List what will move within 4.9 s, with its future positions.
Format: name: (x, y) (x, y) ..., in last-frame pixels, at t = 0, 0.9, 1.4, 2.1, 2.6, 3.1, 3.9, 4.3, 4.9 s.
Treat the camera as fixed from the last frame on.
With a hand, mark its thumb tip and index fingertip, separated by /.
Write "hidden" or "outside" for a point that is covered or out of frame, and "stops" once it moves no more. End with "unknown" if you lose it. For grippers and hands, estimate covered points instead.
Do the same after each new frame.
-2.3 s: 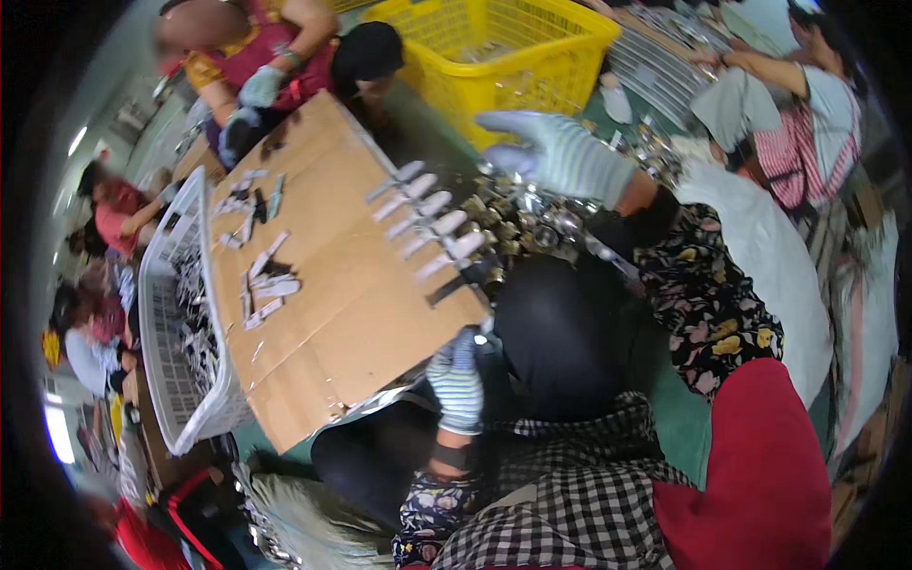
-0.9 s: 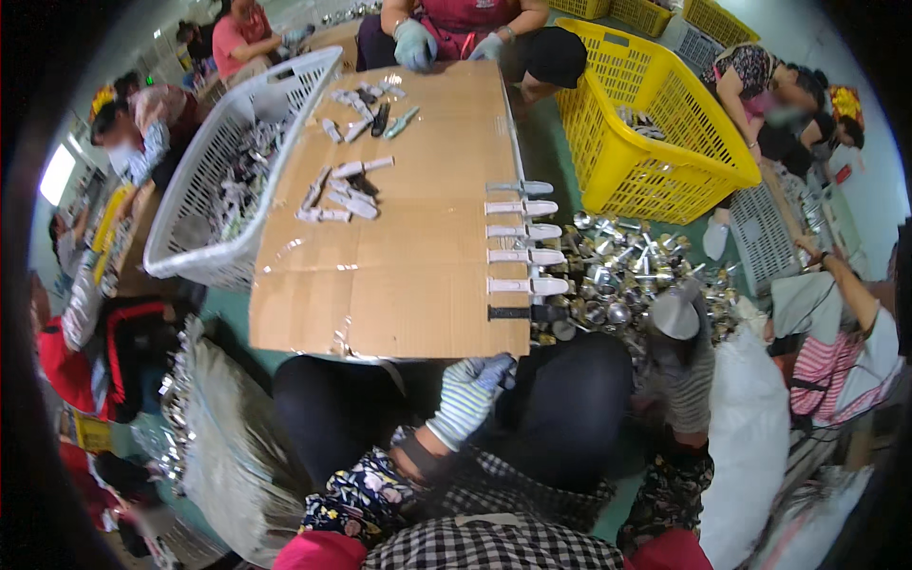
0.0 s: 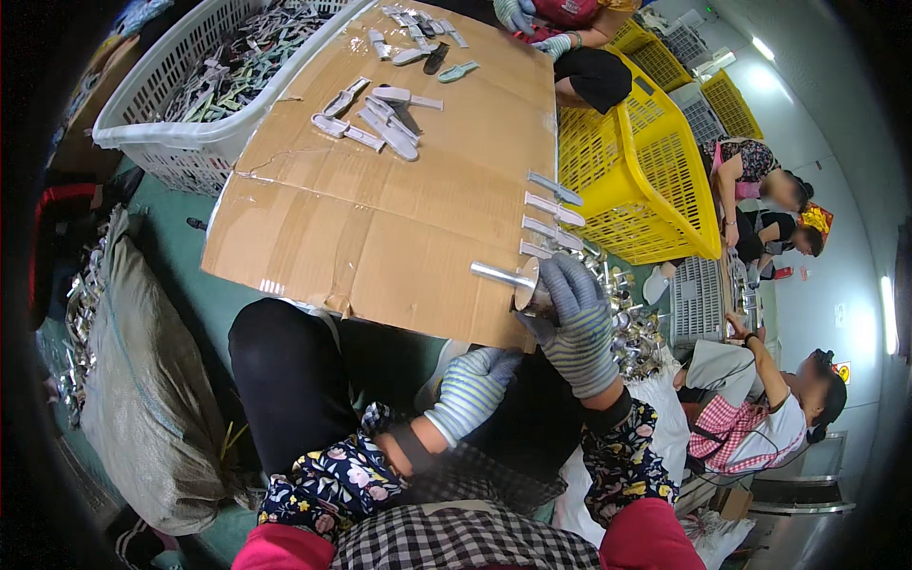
metal spindle holder: (527, 282) (528, 286) (531, 284) (550, 261) (556, 231) (556, 223) (543, 196) (551, 188) (552, 176)
taped set of plastic clips: (551, 228) (551, 228) (551, 228) (555, 223) (550, 206) (554, 205) (550, 210) (562, 201) (545, 195)
left hand: (511, 359)/(514, 355) (545, 322)/(541, 349) (585, 293)/(553, 219) (549, 273)/(530, 245) (541, 228)/(516, 229) (547, 221)/(540, 211) (547, 145)/(532, 169) (527, 110)/(517, 101) (557, 154)/(528, 158)
right hand: (530, 313)/(547, 263) (545, 332)/(548, 270) (536, 318)/(545, 274) (546, 301)/(563, 243) (550, 260)/(545, 216) (541, 238)/(543, 197) (540, 229)/(562, 164) (558, 201)/(561, 163) (545, 201)/(560, 149)

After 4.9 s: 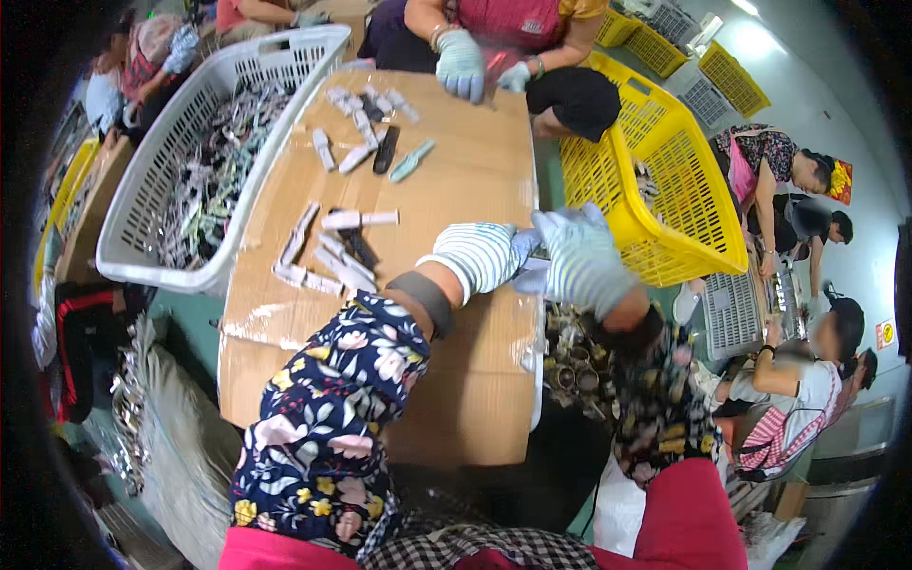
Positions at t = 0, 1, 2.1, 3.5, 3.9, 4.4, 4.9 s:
metal spindle holder: (534, 259) (513, 176) (519, 235) (517, 224) (502, 276) (503, 219) (518, 237)
taped set of plastic clips: (534, 274) (515, 187) (521, 240) (522, 225) (510, 280) (514, 222) (566, 219)
left hand: (534, 239)/(508, 239) (512, 156)/(497, 163) (523, 215)/(500, 221) (515, 242)/(505, 226) (499, 261)/(484, 269) (486, 222)/(474, 218) (495, 266)/(499, 257)
right hand: (530, 291)/(541, 223) (517, 211)/(523, 158) (521, 281)/(521, 219) (520, 266)/(532, 222) (510, 320)/(522, 235) (516, 255)/(519, 191) (655, 169)/(576, 151)

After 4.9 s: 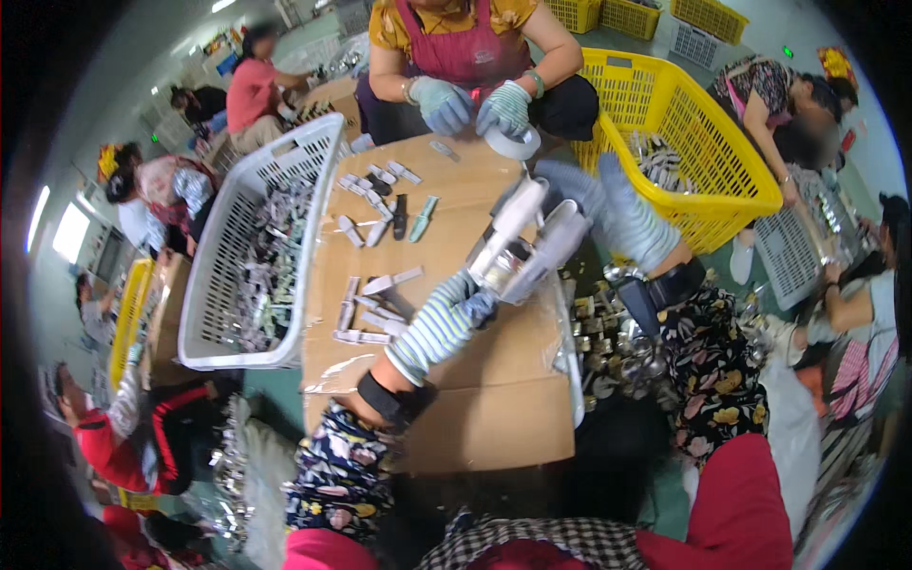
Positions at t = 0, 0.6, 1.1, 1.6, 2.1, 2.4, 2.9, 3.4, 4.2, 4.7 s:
metal spindle holder: (503, 266) (413, 374) (426, 436) (492, 501) (486, 464) (493, 438) (496, 459) (691, 175) hidden hidden
taped set of plastic clips: (530, 239) (421, 328) (460, 384) (499, 466) (492, 432) (495, 409) (498, 428) (692, 167) hidden hidden
left hand: (489, 296)/(495, 287) (417, 407)/(437, 410) (435, 469)/(434, 425) (445, 517)/(477, 434) (423, 490)/(511, 436) (433, 466)/(500, 424) (437, 492)/(467, 415) (434, 407)/(459, 403) (443, 173)/(490, 209) (471, 195)/(481, 215)
right hand: (591, 162)/(533, 173) (531, 419)/(525, 396) (507, 413)/(510, 337) (491, 505)/(484, 423) (463, 516)/(493, 407) (480, 498)/(472, 426) (472, 503)/(504, 403) (706, 160)/(691, 146) (576, 453)/(575, 429) (578, 442)/(580, 422)

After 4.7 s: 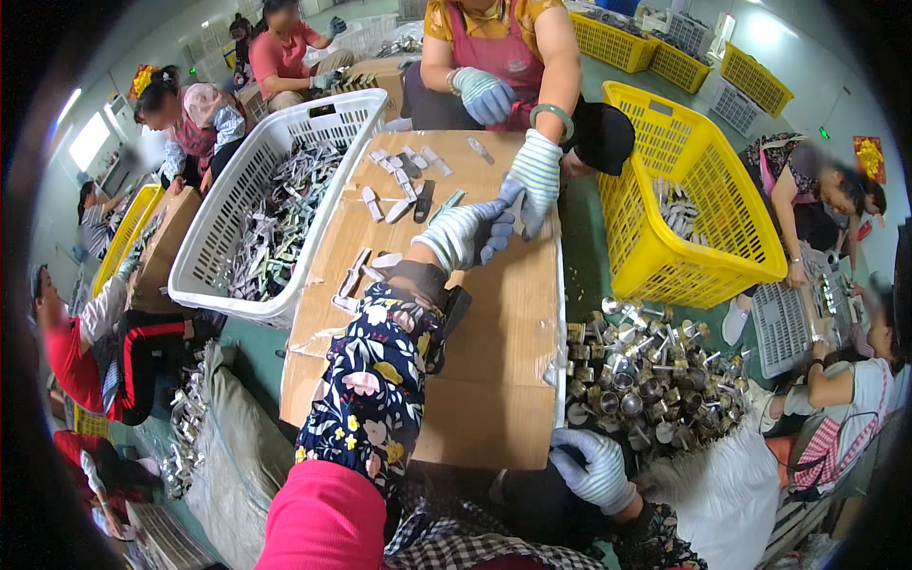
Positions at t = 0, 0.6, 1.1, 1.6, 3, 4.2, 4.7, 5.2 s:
mint green plastic clip: (449, 202) (449, 202) (450, 203) hidden (461, 356) hidden (454, 426) (588, 451)
white plastic clip: (372, 204) (372, 204) (372, 204) (358, 232) (407, 301) stops
left hand: (505, 195)/(509, 216) (482, 444)/(491, 453) (516, 471)/(523, 470) (518, 476)/(523, 465) (511, 464)/(519, 471) (511, 463)/(515, 452) (518, 462)/(520, 456) (517, 462)/(526, 467)
right hand: (554, 454)/(559, 435) (570, 435)/(569, 419) (415, 235)/(444, 192) (388, 242)/(394, 228) (465, 336)/(467, 309) (444, 430)/(430, 410) (470, 418)/(476, 406) (605, 434)/(606, 409)

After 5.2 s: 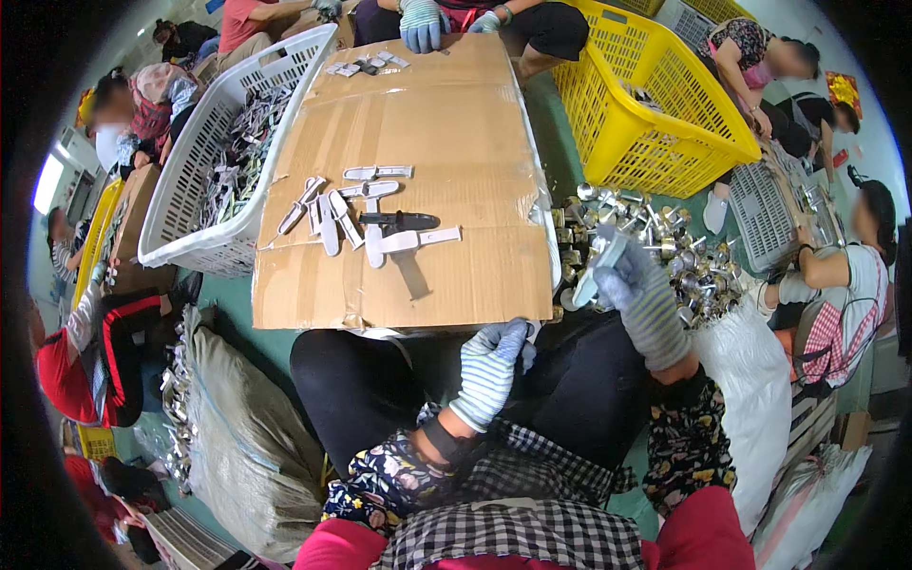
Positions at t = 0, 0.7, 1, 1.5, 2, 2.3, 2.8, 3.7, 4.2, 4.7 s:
mint green plastic clip: (598, 274) (582, 268) (543, 277) (529, 280) (530, 278) (515, 289) (515, 289) (529, 273) stops
right hand: (612, 260)/(605, 240) (598, 289)/(593, 266) (568, 278)/(564, 273) (551, 279)/(552, 277) (548, 282)/(553, 276) (525, 263)/(535, 224) (549, 284)/(556, 233) (554, 276)/(553, 274) (553, 274)/(557, 270) (551, 274)/(558, 267)

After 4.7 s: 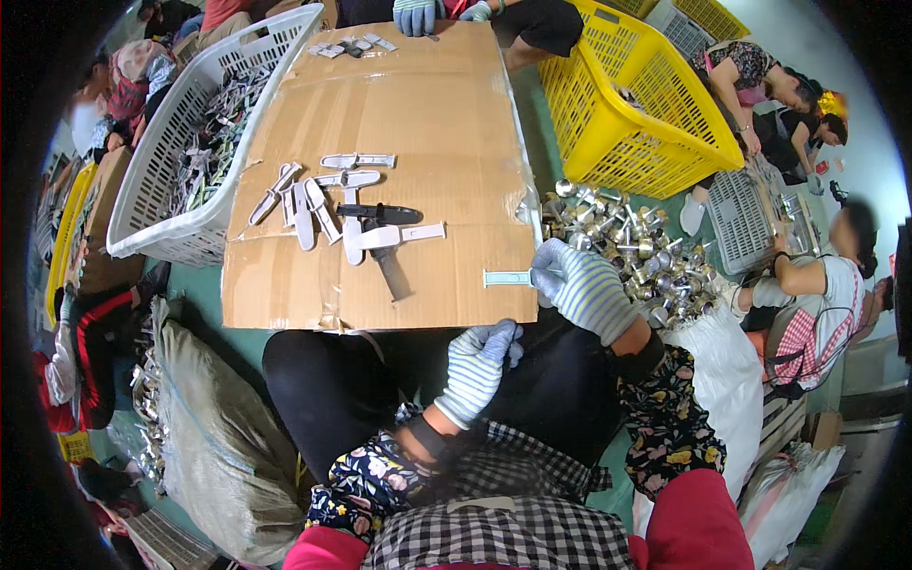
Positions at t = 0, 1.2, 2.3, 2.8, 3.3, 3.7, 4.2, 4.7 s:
pale pink plastic clip: (398, 235) (398, 235) (359, 241) (440, 261) (528, 238) (520, 246) stops
left hand: (509, 325)/(519, 336) (510, 326)/(523, 338) (482, 325)/(501, 309) (502, 332)/(510, 337) (509, 329)/(516, 335) stops
right hand: (536, 276)/(543, 268) (525, 287)/(522, 275) (369, 253)/(358, 241) (462, 258)/(456, 244) (557, 238)/(548, 228) (549, 243)/(541, 238) (537, 246)/(535, 240) (534, 244)/(534, 238)

